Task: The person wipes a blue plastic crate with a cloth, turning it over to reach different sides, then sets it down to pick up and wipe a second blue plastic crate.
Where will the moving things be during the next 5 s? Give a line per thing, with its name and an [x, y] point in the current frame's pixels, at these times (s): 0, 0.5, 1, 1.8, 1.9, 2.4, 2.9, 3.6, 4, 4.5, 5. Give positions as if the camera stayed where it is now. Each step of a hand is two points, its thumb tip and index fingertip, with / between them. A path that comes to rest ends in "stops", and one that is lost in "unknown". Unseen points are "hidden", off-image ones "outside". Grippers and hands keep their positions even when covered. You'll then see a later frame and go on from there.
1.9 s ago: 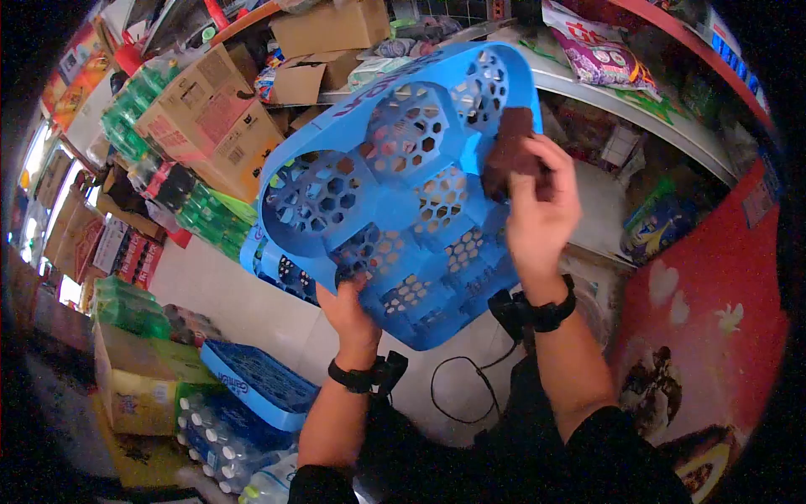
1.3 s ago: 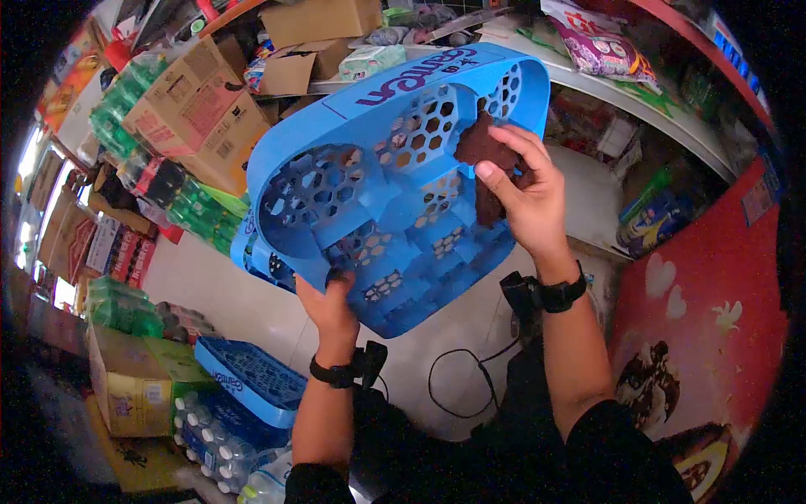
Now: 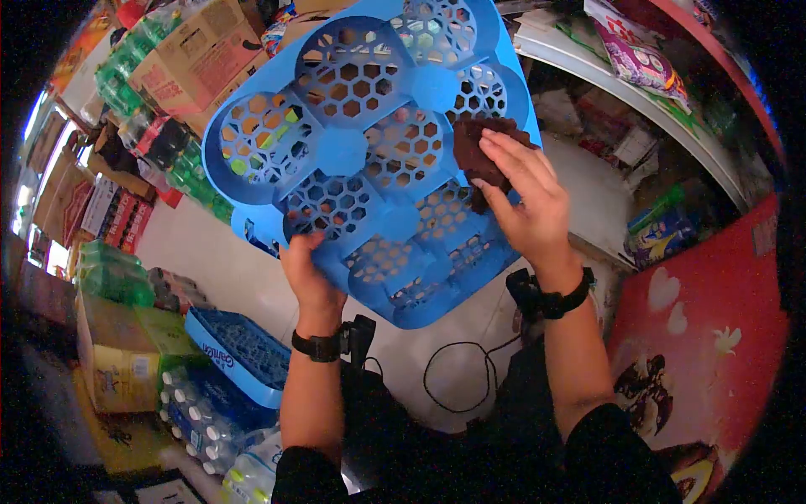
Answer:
blue plastic crate: [384, 151] [357, 155] [349, 152] [319, 151] [319, 153] [318, 160] [319, 157] [259, 254] [247, 305] [249, 322] [240, 339]
dark brown cloth: [480, 151] [467, 175] [458, 174] [557, 200] [564, 205] [554, 242] [492, 274] [394, 319] [315, 342] [302, 358] [292, 371]
left hand: [313, 235]/[309, 208] [280, 234]/[286, 206] [271, 239]/[274, 216] [223, 256]/[233, 227] [224, 254]/[233, 224] [216, 255]/[223, 223] [212, 252]/[222, 224] [459, 367]/[446, 354] [375, 364]/[337, 354] [348, 338]/[307, 322] [360, 319]/[320, 300]
right hand: [485, 179]/[488, 141] [464, 189]/[475, 156] [468, 182]/[473, 154] [632, 155]/[566, 108] [642, 155]/[579, 110] [545, 198]/[546, 153] [563, 177]/[568, 133] [362, 280]/[367, 242] [286, 326]/[296, 299] [271, 351]/[285, 322] [269, 371]/[280, 352]

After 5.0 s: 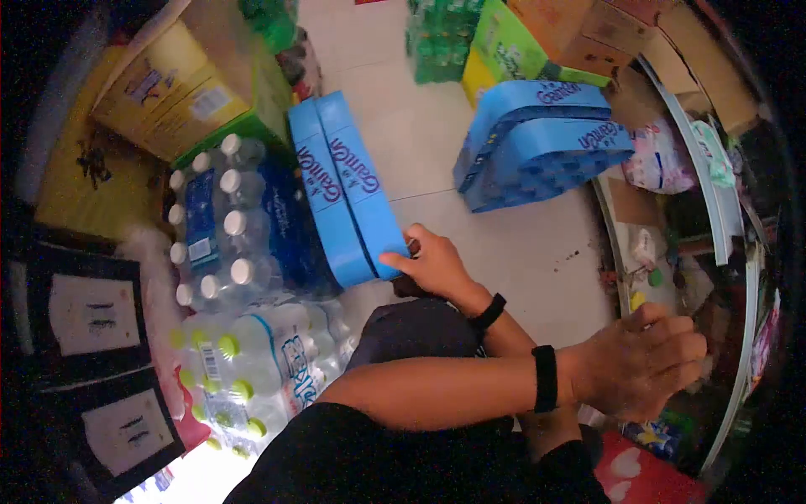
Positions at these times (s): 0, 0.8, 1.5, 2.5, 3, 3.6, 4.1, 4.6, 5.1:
blue plastic crate: [360, 183] [391, 188] stops
blue plastic crate: [549, 161] [560, 155] [626, 252] [669, 339] [695, 338] [699, 343] [704, 329] [681, 286] [721, 297]
dark brown cloth: [407, 280] [526, 214] [637, 292] [700, 325] [723, 336] [730, 347] [721, 340] [707, 332] [706, 335]
left hand: [666, 386]/[689, 366] [666, 369]/[692, 349] [625, 268]/[622, 202] [636, 342]/[656, 311] [641, 350]/[666, 303] [652, 351]/[675, 283] [673, 325]/[671, 246] [636, 254]/[632, 211] [662, 201]/[666, 195]
right hand: [386, 258]/[407, 245] [527, 158]/[531, 171] [666, 246]/[657, 257] [711, 324]/[714, 319] [725, 338]/[730, 330] [734, 349]/[735, 341] [724, 346]/[723, 329] [712, 335]/[708, 317] [713, 337]/[707, 321]

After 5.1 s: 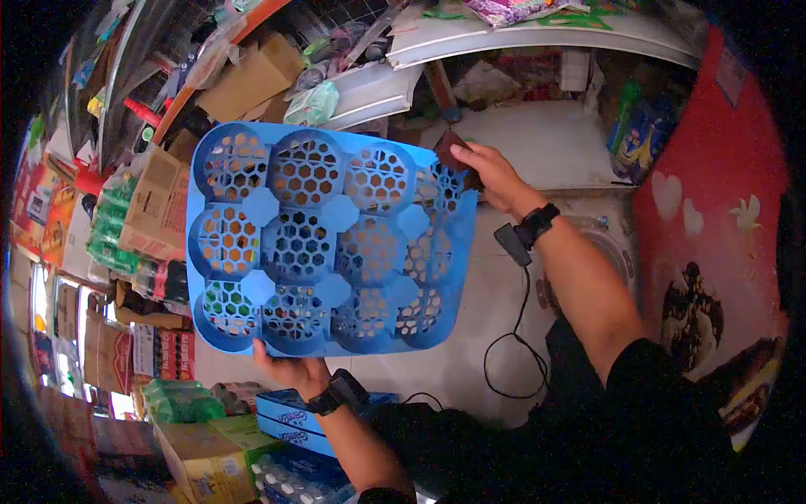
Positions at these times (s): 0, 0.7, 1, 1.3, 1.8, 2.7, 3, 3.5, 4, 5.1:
blue plastic crate: [327, 239] [279, 256] [275, 262] [281, 265] [280, 266] [306, 253] [307, 253] [320, 254] [311, 281] [334, 280]
dark brown cloth: [453, 154] [410, 234] [406, 267] [413, 260] [403, 271] [364, 313] [387, 299] [364, 320] [369, 291] [359, 292]
left hand: [252, 339]/[262, 310] [231, 353]/[236, 320] [231, 352]/[234, 322] [241, 333]/[238, 319] [253, 323]/[249, 322] [301, 306]/[278, 305] [294, 309]/[274, 306] [301, 307]/[288, 299] [295, 315]/[310, 310] [290, 311]/[302, 301]
right hand: [453, 146]/[439, 153] [411, 239]/[401, 239] [407, 259]/[400, 254] [418, 252]/[406, 253] [405, 294]/[404, 265] [366, 322]/[354, 310] [384, 310]/[371, 297] [360, 331]/[350, 317] [355, 302]/[354, 288] [366, 308]/[358, 285]

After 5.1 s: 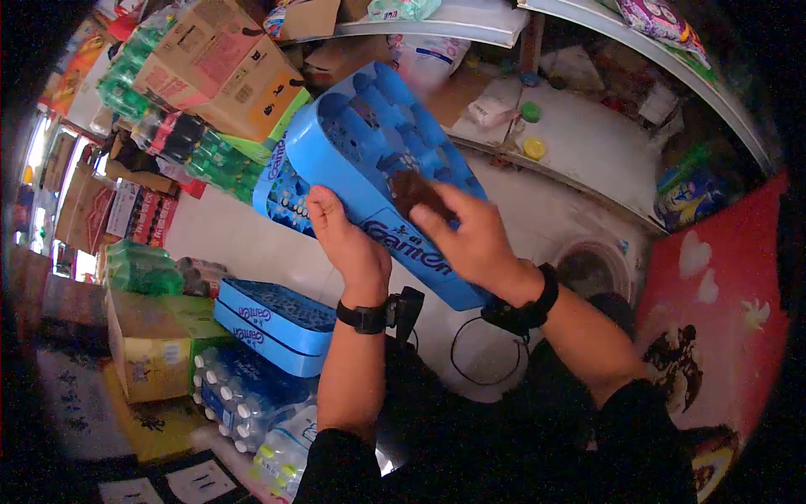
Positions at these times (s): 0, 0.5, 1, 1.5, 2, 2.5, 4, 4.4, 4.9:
blue plastic crate: [384, 170] [410, 175] [428, 183] [450, 167] [465, 168] [473, 175] [441, 181] [440, 172] [419, 164]
dark brown cloth: [413, 194] [420, 155] [449, 154] [506, 120] [513, 108] [507, 101] [523, 103] [527, 110] [454, 137]
left hand: [317, 187]/[335, 181] [341, 189]/[359, 194] [356, 199]/[367, 183] [418, 228]/[396, 215] [448, 277]/[361, 200] [412, 270]/[351, 202] [371, 254]/[330, 193] [381, 257]/[335, 198] [371, 235]/[325, 190]
right hand: [417, 214]/[413, 186] [441, 171]/[435, 137] [452, 147]/[444, 139] [495, 131]/[501, 99] [516, 127]/[520, 89] [497, 141]/[503, 107] [525, 121]/[529, 74] [522, 111]/[530, 95] [463, 165]/[460, 123]

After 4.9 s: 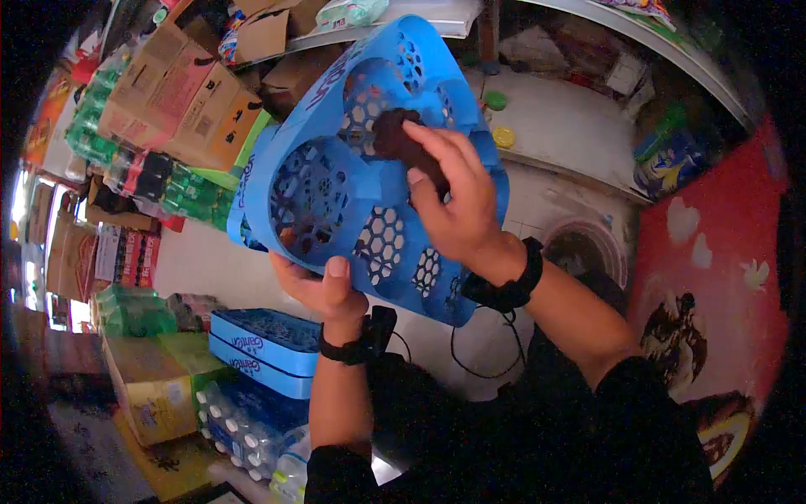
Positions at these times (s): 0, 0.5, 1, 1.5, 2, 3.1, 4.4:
blue plastic crate: [375, 176] [341, 178] [334, 167] [344, 166] [373, 167] [399, 173] [361, 167]
dark brown cloth: [405, 144] [406, 188] [374, 202] [395, 176] [461, 105] [487, 98] [478, 113]
left hand: [334, 259]/[287, 216] [278, 252]/[252, 222] [239, 261]/[243, 218] [251, 258]/[244, 222] [269, 276]/[258, 228] [307, 278]/[282, 227] [231, 258]/[248, 214]
right hand: [419, 172]/[409, 128] [431, 164]/[417, 136] [392, 231]/[373, 198] [415, 202]/[397, 179] [473, 134]/[463, 111] [493, 94]/[494, 78] [496, 121]/[485, 104]

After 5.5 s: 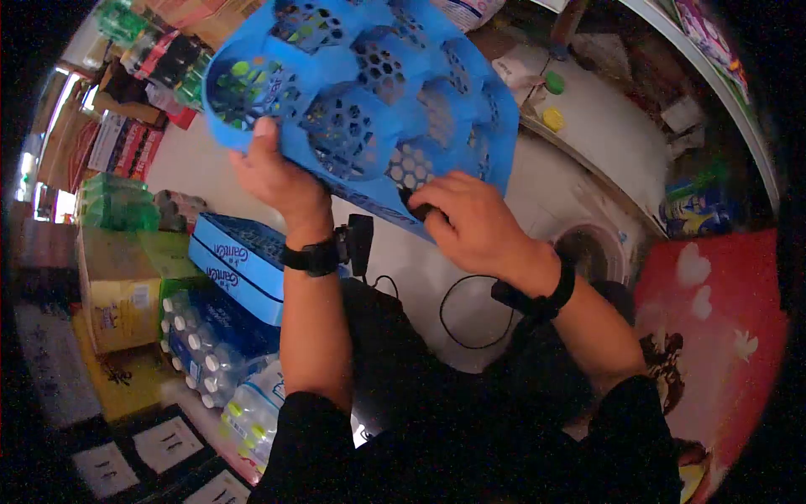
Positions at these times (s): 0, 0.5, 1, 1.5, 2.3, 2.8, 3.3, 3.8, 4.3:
blue plastic crate: [371, 101] [357, 99] [417, 78] [429, 82] [432, 73] [486, 85] [468, 86] [454, 87] [460, 96]
dark brown cloth: [416, 204] [463, 170] [437, 194] [488, 80] [529, 144] [524, 72] [597, 85] [543, 101] [534, 107]
left hand: [259, 130]/[264, 119] [272, 134]/[252, 112] [384, 167]/[311, 106] [402, 182]/[322, 113] [412, 178]/[333, 105] [456, 189]/[369, 97] [377, 177]/[322, 108] [357, 167]/[312, 106] [361, 171]/[325, 110]
right hand: [434, 214]/[415, 204] [477, 149]/[458, 126] [447, 160]/[424, 143] [508, 112]/[498, 78] [553, 113]/[531, 78] [539, 118]/[521, 84] [608, 94]/[601, 68] [543, 93]/[545, 75] [523, 95]/[531, 76]

